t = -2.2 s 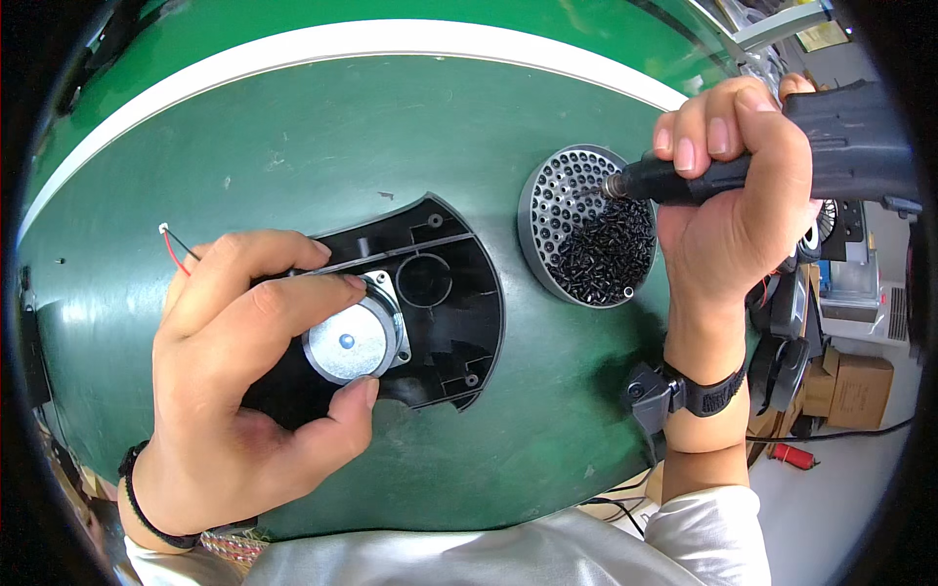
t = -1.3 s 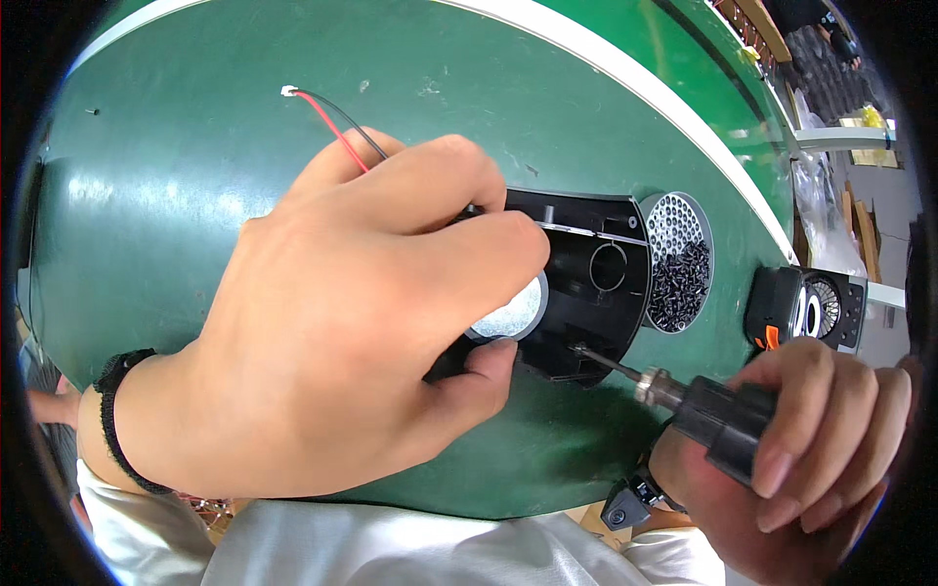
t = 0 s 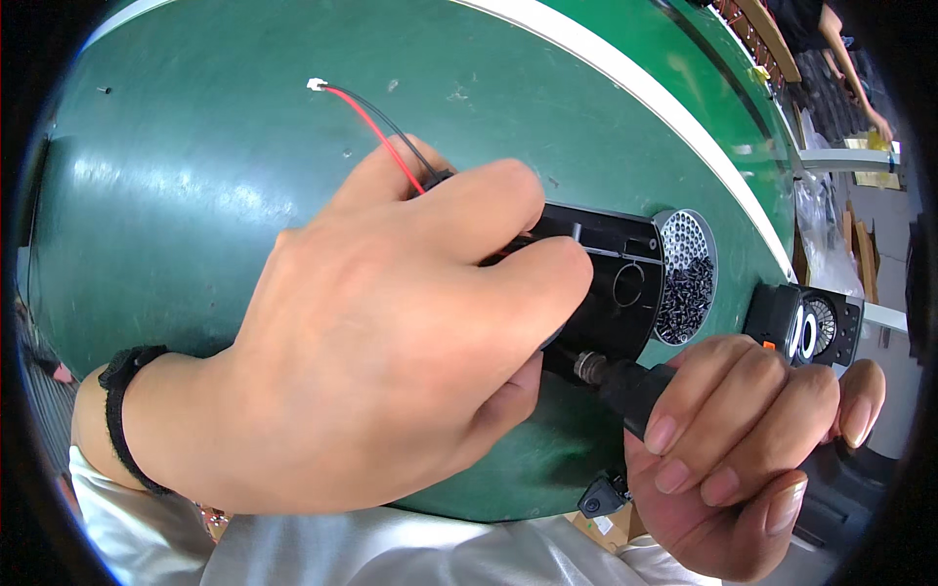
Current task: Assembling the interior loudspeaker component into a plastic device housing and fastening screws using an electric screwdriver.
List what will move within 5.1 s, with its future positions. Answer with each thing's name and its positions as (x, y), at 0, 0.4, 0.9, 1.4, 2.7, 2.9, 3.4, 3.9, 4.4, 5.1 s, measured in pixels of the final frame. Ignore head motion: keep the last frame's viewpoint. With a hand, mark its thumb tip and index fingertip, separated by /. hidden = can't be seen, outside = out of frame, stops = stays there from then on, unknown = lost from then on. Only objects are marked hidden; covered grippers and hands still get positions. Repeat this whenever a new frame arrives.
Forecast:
black plastic housing with loudspeaker: (564, 293) (567, 286) (561, 286) (544, 292) (663, 274) (644, 261) (536, 261) (547, 266) (534, 257) (532, 257)
dark gray electric screwdriver: (755, 451) (750, 438) (747, 432) (853, 434) (837, 308) (834, 306) (829, 306) (850, 347) (850, 439) (787, 389)
left hand: (500, 349)/(576, 280) (502, 344)/(575, 281) (504, 345)/(589, 275) (464, 308)/(552, 251) (432, 315)/(535, 203) (434, 314)/(537, 202) (432, 331)/(494, 327) (433, 327)/(511, 307) (434, 316)/(551, 263) (480, 307)/(531, 256)

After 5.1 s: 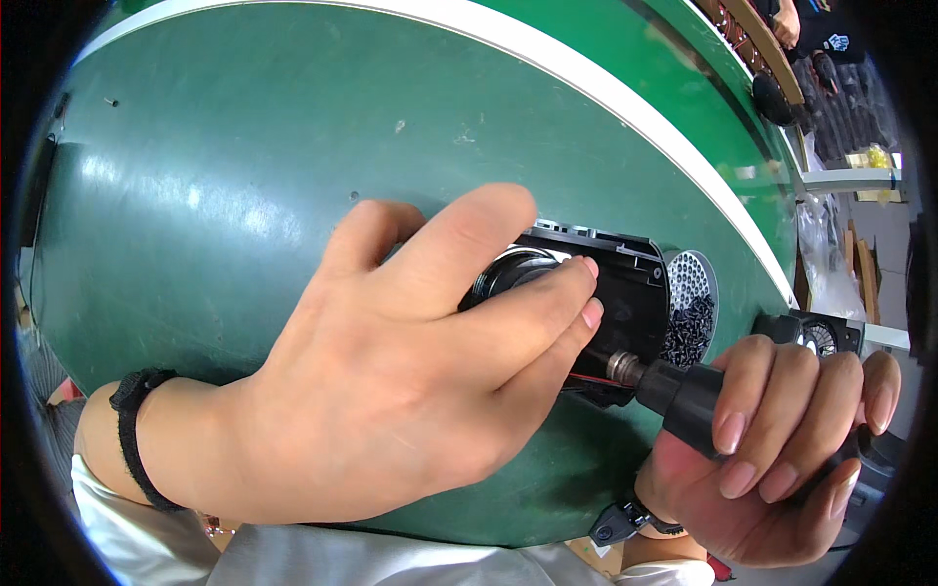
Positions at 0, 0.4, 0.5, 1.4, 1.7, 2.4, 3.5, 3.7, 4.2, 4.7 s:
black plastic housing with loudspeaker: (550, 305) (555, 305) (564, 309) (526, 287) (495, 252) outside outside stops
dark gray electric screwdriver: (777, 437) (768, 437) (765, 448) (818, 416) (844, 358) (838, 342) (843, 433) (851, 397) stops
left hand: (503, 360)/(552, 314) (511, 369)/(552, 312) (515, 366)/(557, 314) (478, 368)/(560, 308) (474, 372)/(565, 268) outside (152, 322)/(160, 285) (231, 549)/(236, 531) (243, 484)/(247, 462) (304, 428)/(312, 407)

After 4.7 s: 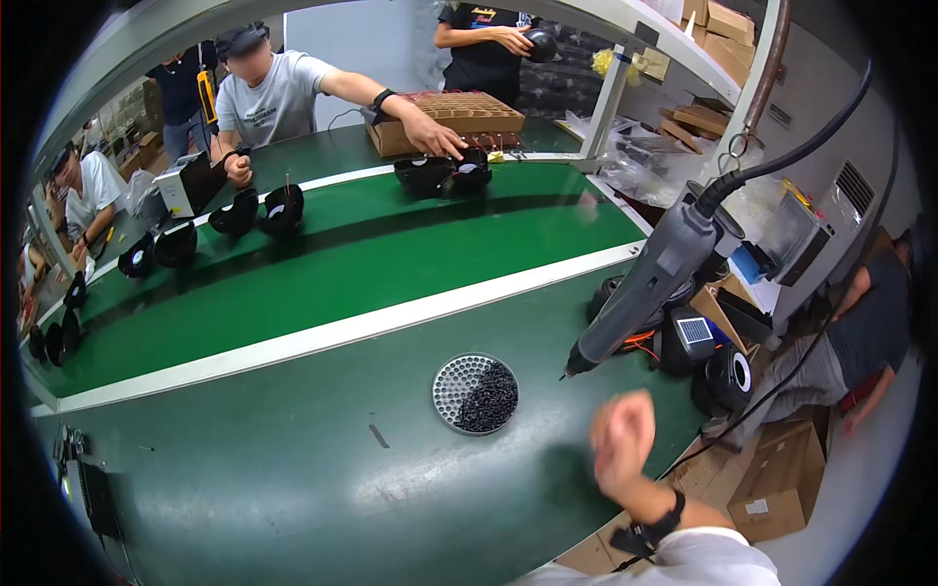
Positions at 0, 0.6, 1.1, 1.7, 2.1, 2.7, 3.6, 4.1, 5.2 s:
left hand: outside/(357, 580) outside outside outside outside outside (424, 583)/(420, 563) (438, 578)/(440, 559) (146, 88)/(175, 96)
right hand: (615, 416)/(614, 415) (556, 554)/(568, 562) (559, 548)/(573, 552) (566, 550)/(578, 549) (578, 541)/(589, 539) (599, 505)/(606, 503) (575, 554)/(579, 552) (567, 563)/(568, 560) (324, 277)/(341, 291)

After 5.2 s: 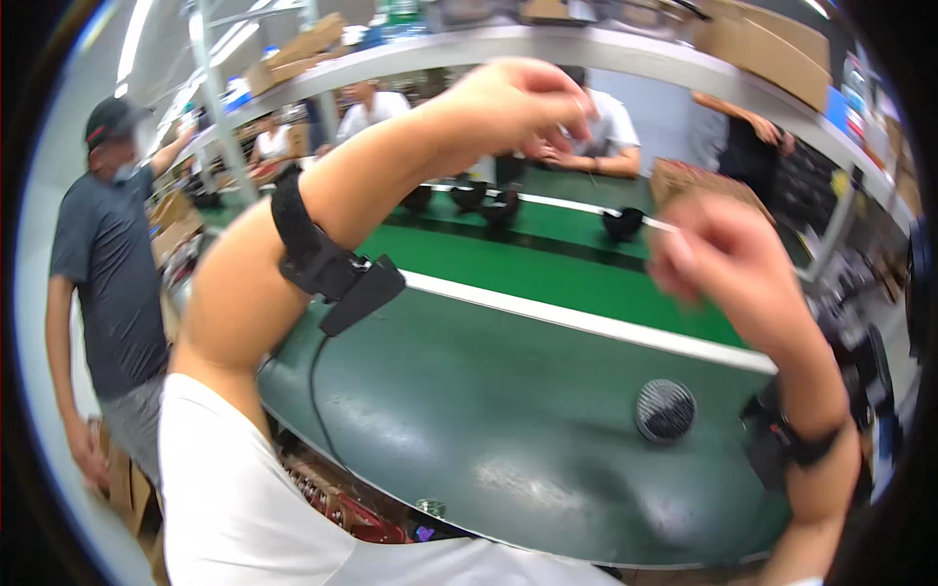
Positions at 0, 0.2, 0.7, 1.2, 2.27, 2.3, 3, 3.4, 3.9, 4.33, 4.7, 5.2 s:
left hand: (584, 109)/(586, 118) (592, 145)/(600, 177) (671, 416)/(663, 427) (562, 240)/(591, 263) (581, 333)/(580, 329) (579, 345)/(579, 341) (522, 203)/(527, 209) (582, 233)/(583, 236) (529, 228)/(538, 230) (506, 234)/(519, 228) (499, 222)/(509, 218) (519, 263)/(529, 268)
right hand: (670, 244)/(666, 257) (620, 170)/(614, 176) (657, 238)/(656, 242) (626, 264)/(615, 269) (503, 377)/(493, 385) (502, 379)/(492, 387) (503, 396)/(502, 392) (502, 403)/(492, 404) (496, 399)/(498, 400) (505, 396)/(502, 399) (498, 403)/(494, 398) (615, 319)/(574, 328)

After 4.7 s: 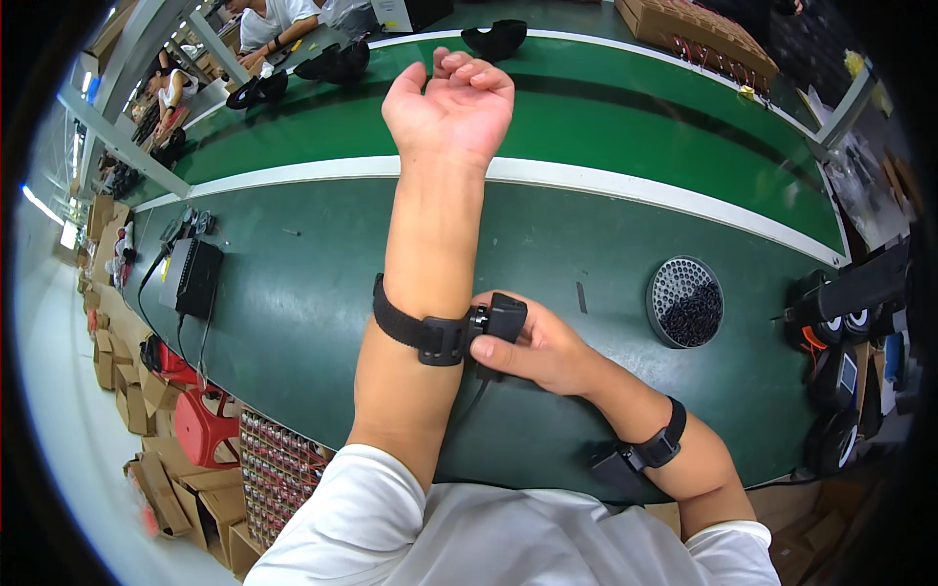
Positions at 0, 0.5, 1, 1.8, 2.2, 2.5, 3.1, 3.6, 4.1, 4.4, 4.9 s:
left hand: (426, 66)/(439, 57) (467, 118)/(483, 123) (722, 395)/(716, 372) (687, 443)/(732, 390) (686, 391)/(693, 384) (681, 382)/(690, 360) (553, 204)/(554, 199) (538, 191)/(546, 189) (549, 210)/(555, 208) (548, 213)/(552, 210) (559, 231)/(560, 228)
right hand: (472, 340)/(466, 324) (627, 189)/(565, 202) (814, 120)/(783, 108) (857, 148)/(853, 151) (811, 137)/(808, 162) (757, 136)/(736, 156) (768, 281)/(757, 290) (762, 271)/(752, 274) (734, 253)/(728, 260) stops

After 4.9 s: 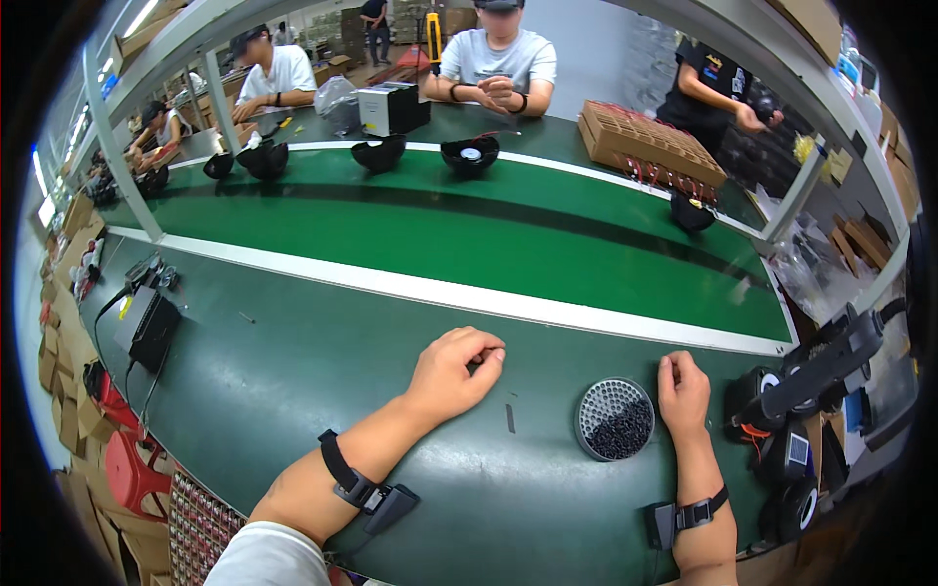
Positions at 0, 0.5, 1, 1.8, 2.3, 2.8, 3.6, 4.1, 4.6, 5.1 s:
left hand: (495, 352)/(496, 349) (446, 300)/(447, 325) (496, 354)/(489, 349) (465, 325)/(471, 322) (581, 569)/(606, 557) (624, 546)/(644, 510) (635, 549)/(652, 526) (633, 578)/(697, 537) (638, 568)/(648, 549) outside/(614, 585)
right hand: (665, 360)/(669, 367) (695, 347)/(687, 366) (688, 347)/(681, 363) (674, 352)/(669, 358) (628, 325)/(617, 339) (564, 264)/(555, 280) (554, 285)/(548, 302) unknown

